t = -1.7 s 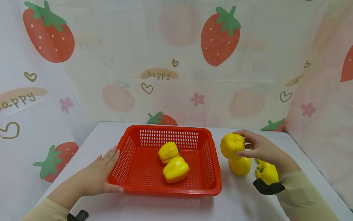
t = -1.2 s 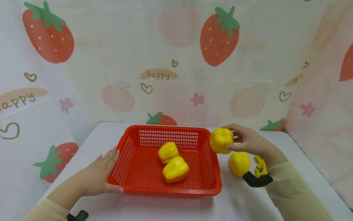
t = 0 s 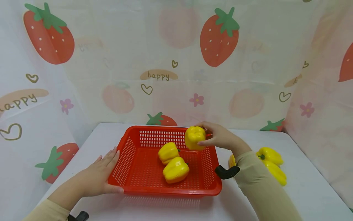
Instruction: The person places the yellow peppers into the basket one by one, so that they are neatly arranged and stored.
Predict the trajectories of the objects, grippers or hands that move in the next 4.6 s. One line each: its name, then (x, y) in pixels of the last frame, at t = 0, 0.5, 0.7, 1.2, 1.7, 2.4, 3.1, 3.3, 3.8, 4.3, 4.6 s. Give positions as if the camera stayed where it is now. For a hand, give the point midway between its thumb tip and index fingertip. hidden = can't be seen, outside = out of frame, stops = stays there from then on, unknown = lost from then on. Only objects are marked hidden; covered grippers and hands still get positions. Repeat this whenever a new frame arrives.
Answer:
yellow bell pepper: (195, 138) (193, 142) (192, 167) stops
yellow bell pepper: (232, 161) (232, 161) (232, 161) (232, 161) (232, 161) (232, 161) (232, 161) (232, 161) (232, 161) (232, 161) (240, 164)
right hand: (192, 135) (190, 134) (191, 133) (192, 134) (193, 134) (206, 134) (225, 139) (229, 141) (237, 148) (237, 153) (236, 155)

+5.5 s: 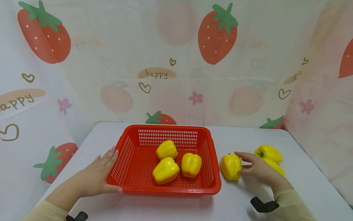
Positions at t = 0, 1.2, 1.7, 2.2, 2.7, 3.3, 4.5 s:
yellow bell pepper: (231, 166) hidden (229, 164) (231, 159) (233, 148) (225, 138) (184, 135)

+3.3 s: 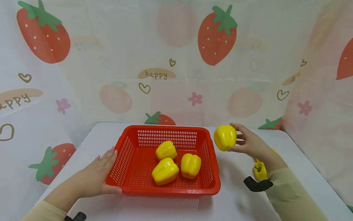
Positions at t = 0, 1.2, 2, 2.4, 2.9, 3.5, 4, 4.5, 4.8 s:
yellow bell pepper: (225, 138) (184, 136) (163, 139) (153, 143) (149, 146) (143, 165) stops
right hand: (222, 134) (183, 132) (163, 136) (152, 138) (148, 142) (148, 143) (148, 144) (153, 141) (159, 139)

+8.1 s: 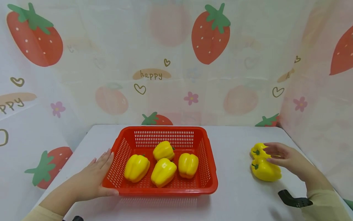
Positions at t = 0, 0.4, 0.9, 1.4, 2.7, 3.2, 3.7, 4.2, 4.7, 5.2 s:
yellow bell pepper: (266, 169) (266, 169) (266, 169) (265, 169) (263, 169) (263, 169) (262, 166) (262, 163) (257, 154) (247, 149)
right hand: (257, 148) (261, 151) (263, 156) (261, 160) (259, 165) (260, 165) unknown

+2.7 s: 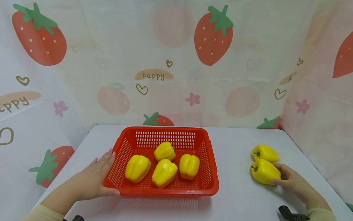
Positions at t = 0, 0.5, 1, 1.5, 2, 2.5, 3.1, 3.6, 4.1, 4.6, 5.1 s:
yellow bell pepper: (266, 172) (266, 172) (267, 169) (268, 166) (264, 157) (259, 151) (247, 139) (234, 135) (219, 135) (202, 134) (185, 137)

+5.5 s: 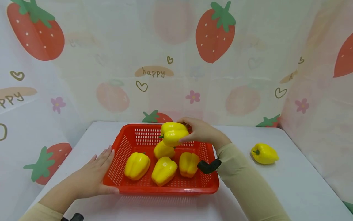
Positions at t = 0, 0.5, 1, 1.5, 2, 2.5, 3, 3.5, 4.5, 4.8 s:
yellow bell pepper: (174, 134) (166, 134) (155, 136) (148, 143) (145, 146) stops
right hand: (174, 132) (166, 132) (156, 133) (153, 132) (154, 132) (157, 130) (167, 128) (180, 124) (210, 123) (220, 125)

